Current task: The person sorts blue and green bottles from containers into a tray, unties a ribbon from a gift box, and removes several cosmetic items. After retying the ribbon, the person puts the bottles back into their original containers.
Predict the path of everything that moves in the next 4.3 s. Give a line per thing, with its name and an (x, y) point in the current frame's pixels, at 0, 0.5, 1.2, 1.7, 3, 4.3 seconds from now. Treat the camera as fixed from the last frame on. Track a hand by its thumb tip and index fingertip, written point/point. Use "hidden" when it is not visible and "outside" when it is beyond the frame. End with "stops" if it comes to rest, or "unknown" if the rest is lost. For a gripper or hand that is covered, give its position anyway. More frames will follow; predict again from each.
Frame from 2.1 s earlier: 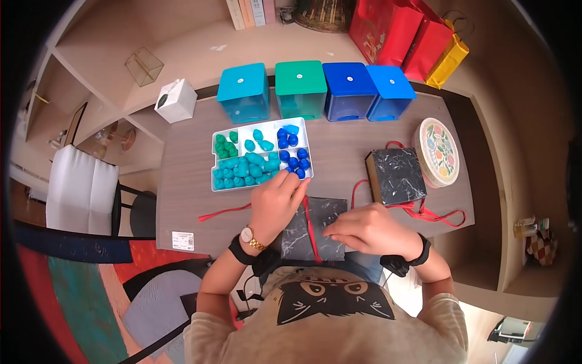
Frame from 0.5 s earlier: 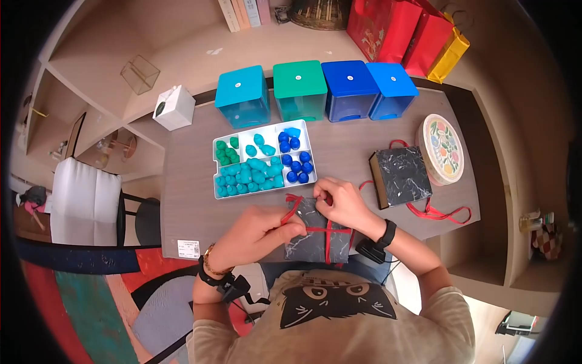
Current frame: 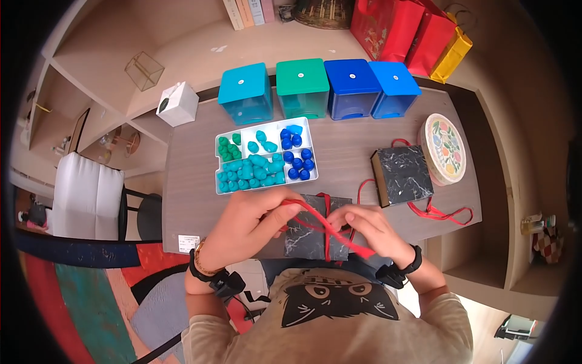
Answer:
red ribbon: (326, 225) (314, 193) (323, 239) (326, 238) (322, 226) (322, 219)
left hand: (299, 209)/(301, 209) (246, 181)/(269, 209) (301, 212)/(320, 210) (305, 226)/(317, 220) (286, 226)/(278, 225) (322, 227)/(301, 221)
right hand: (341, 219)/(332, 220) (316, 198)/(310, 195) (317, 232)/(309, 232) (333, 234)/(311, 234) (352, 230)/(354, 217) (328, 223)/(317, 205)

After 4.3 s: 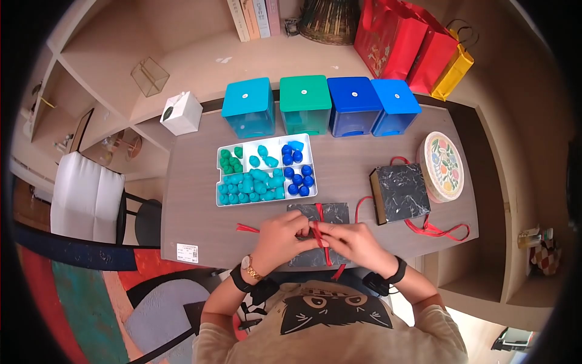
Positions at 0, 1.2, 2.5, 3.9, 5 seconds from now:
black marble-pattern gift box: (318, 235) (318, 235) (350, 173) (341, 151) (341, 151)
red ribbon: (320, 235) (320, 235) (352, 171) (344, 145) (344, 145)
black marble-pattern gift box: (400, 193) (400, 193) (408, 191) (401, 203) (329, 227)
red ribbon: (428, 229) (428, 229) (428, 229) (428, 229) (399, 211)
left hand: (320, 243)/(299, 237) (288, 258)/(277, 237) (333, 217)/(329, 194) (384, 210)/(375, 205) (309, 252)/(297, 223)
right hand: (325, 239)/(315, 221) (344, 266)/(332, 217) (382, 200)/(389, 185) (413, 231)/(422, 206) (401, 219)/(402, 215)

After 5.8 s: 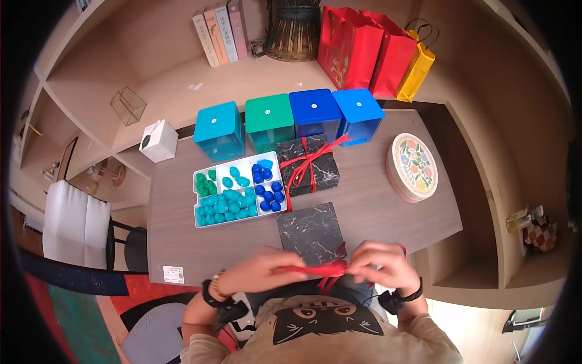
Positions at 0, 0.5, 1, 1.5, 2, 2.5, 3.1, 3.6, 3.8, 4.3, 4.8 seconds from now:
black marble-pattern gift box: (310, 234) (310, 234) (310, 234) (289, 251) (304, 253) (308, 249) (315, 231) stops
red ribbon: (329, 269) (276, 246) (255, 246) (286, 242) (298, 245) (302, 224) (275, 254) (311, 272) (308, 273) (312, 261) (321, 253)
left hand: (301, 282)/(303, 271) (179, 265)/(170, 258) (187, 245)/(181, 231) (255, 254)/(262, 219) (276, 270)/(277, 233) (273, 239)/(278, 228) (272, 273)/(280, 276) (322, 280)/(329, 285) (319, 281)/(320, 285) (295, 272)/(301, 264) (311, 187)/(314, 188)
right hand: (352, 273)/(347, 270) (394, 217)/(393, 212) (334, 280)/(338, 266) (319, 271)/(329, 268) (331, 256)/(340, 255) (336, 268)/(342, 248) (344, 260)/(346, 257) (321, 272)/(311, 262) (314, 275)/(304, 262) (330, 263)/(321, 269) (333, 265)/(327, 273)

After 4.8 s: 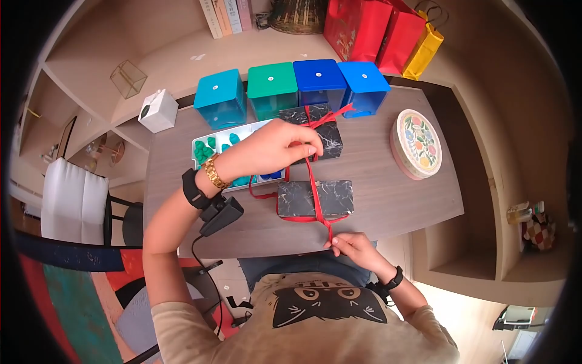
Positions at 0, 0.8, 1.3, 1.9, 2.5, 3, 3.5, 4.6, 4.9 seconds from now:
black marble-pattern gift box: (316, 199) (324, 200) (321, 224) (324, 213) (312, 215) (315, 206) (316, 201) (329, 204) (329, 204)
red ribbon: (323, 219) (323, 219) (338, 208) (333, 211) (321, 220) (322, 193) (329, 174) (321, 206) (325, 190)
left hand: (314, 149)/(317, 151) (311, 221)/(324, 181) (294, 240)/(307, 214) (287, 221)/(302, 218) (332, 210)/(326, 193) (279, 125)/(286, 163) (244, 181)/(254, 151) (310, 199)/(323, 194) (293, 174)/(297, 169)
right hand: (333, 237)/(326, 246) (316, 234)/(322, 232) (358, 220)/(357, 215) (362, 210)/(360, 207) (350, 193)/(342, 182) (325, 202)/(326, 183) (323, 179)/(315, 166) (331, 204)/(320, 192) (342, 199)/(329, 180)

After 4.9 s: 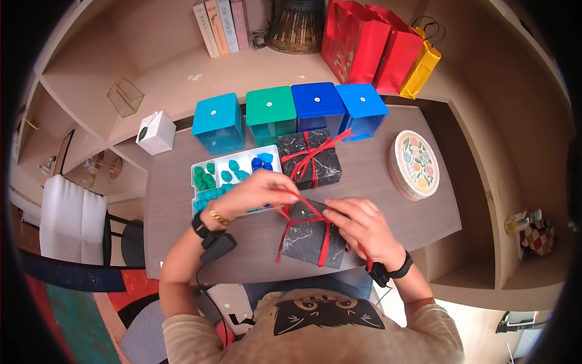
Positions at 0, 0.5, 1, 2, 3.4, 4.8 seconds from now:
red ribbon: (326, 221) (339, 230) (339, 232) (337, 232) (321, 243) (327, 240)
left hand: (294, 205)/(298, 200) (242, 235)/(237, 239) (265, 252)/(263, 227) (279, 234)/(285, 231) (323, 254)/(303, 241) (311, 237)/(305, 236)
right hand: (342, 230)/(330, 213) (369, 222)/(379, 228) (388, 231)/(392, 204) (362, 232)/(361, 228) (325, 252)/(315, 239) (346, 249)/(350, 249)

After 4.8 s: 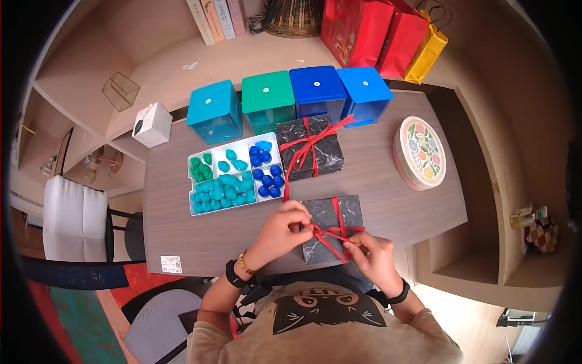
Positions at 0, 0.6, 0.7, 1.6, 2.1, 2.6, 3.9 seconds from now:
left hand: (311, 230)/(305, 228) (300, 221)/(293, 219) (299, 222)/(291, 209) (317, 241)/(297, 238) (312, 259)/(293, 207) (310, 260)/(334, 206) (314, 253)/(305, 218)
right hand: (348, 243)/(352, 243) (362, 252)/(367, 251) (366, 252)/(371, 241) (338, 237)/(356, 204) (330, 256)/(343, 228) (335, 255)/(348, 230) (346, 264)/(359, 236)

